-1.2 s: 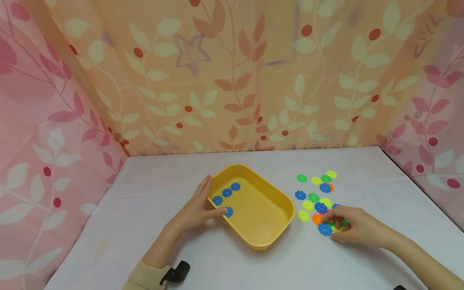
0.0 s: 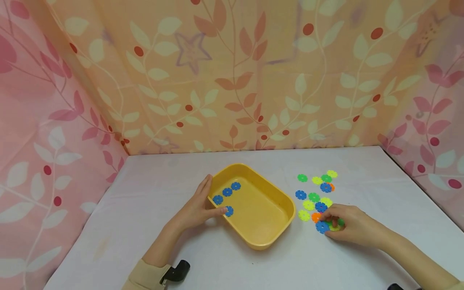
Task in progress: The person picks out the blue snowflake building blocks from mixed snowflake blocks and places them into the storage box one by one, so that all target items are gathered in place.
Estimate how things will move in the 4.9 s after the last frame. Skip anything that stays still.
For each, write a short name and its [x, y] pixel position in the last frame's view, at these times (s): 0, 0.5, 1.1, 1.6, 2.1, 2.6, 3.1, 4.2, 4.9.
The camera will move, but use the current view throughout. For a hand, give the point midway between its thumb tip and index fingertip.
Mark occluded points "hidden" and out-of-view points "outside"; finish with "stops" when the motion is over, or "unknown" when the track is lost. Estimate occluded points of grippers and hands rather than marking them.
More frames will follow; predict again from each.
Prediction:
blue snowflake block: [323, 227] [321, 225] [319, 220] [319, 222] [319, 220] [318, 216] [288, 193] [241, 200] [238, 202]
right hand: [325, 230] [323, 228] [321, 222] [320, 224] [321, 223] [320, 219] [289, 196] [240, 203] [239, 203]

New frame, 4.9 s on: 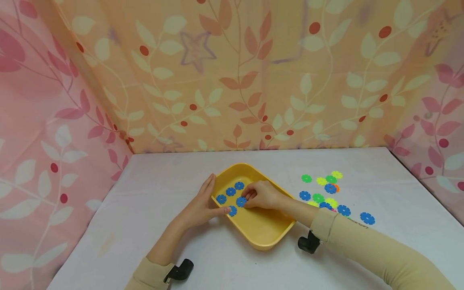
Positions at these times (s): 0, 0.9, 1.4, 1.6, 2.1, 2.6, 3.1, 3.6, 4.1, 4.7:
blue snowflake block: [325, 207] [325, 207] [325, 207] [325, 207] [326, 206] [326, 206] [326, 206] [326, 206] [319, 199] [286, 185]
right hand: [242, 203] [283, 174] [320, 194] [326, 203] [328, 208] [329, 208] [329, 209] [329, 209] [324, 203] [290, 188]

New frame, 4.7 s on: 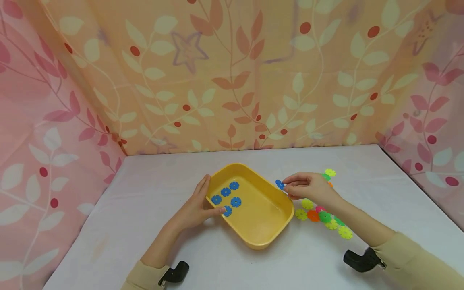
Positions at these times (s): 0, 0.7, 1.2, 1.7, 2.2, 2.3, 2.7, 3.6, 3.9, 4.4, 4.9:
blue snowflake block: [280, 184] [237, 201] [244, 203] [247, 202] [244, 200] [244, 199] stops
right hand: [284, 187] [241, 202] [246, 205] [248, 202] [246, 203] [246, 201] [245, 198] [248, 188] [284, 173] [327, 185] [326, 189]

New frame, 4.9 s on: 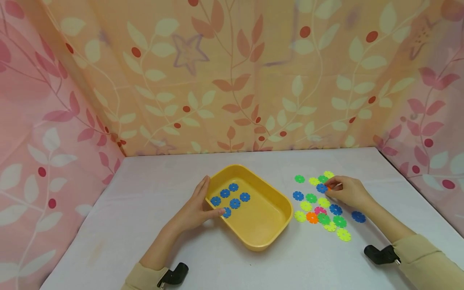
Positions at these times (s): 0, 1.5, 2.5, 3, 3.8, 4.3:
blue snowflake block: [322, 188] [249, 198] [237, 223] stops
right hand: [325, 190] [252, 200] [240, 224] [239, 223] [240, 208] [283, 181]

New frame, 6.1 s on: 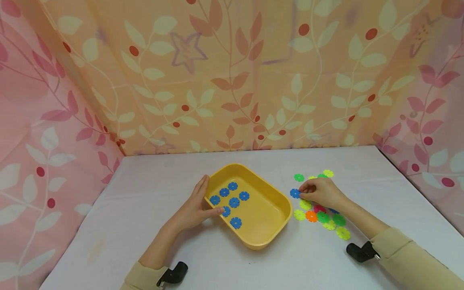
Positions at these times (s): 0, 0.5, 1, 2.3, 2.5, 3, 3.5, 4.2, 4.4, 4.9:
blue snowflake block: [295, 193] [296, 194] [296, 194] [296, 194] [296, 194] [293, 187] [254, 193] [245, 213] stops
right hand: [300, 195] [301, 193] [297, 196] [300, 197] [300, 197] [297, 189] [258, 194] [247, 214] [247, 214] [247, 210]

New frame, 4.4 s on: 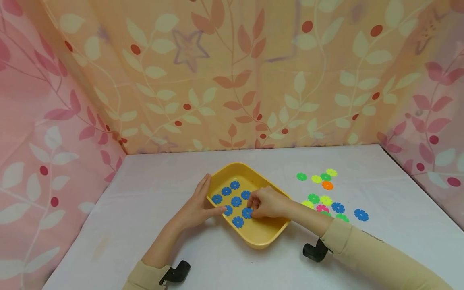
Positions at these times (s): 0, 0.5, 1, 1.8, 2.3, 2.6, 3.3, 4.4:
blue snowflake block: [338, 208] [338, 208] [338, 208] [338, 208] [339, 208] [338, 208] [336, 201] [257, 200]
right hand: [249, 213] [250, 209] [288, 183] [346, 200] [344, 209] [343, 209] [342, 204] [263, 201]

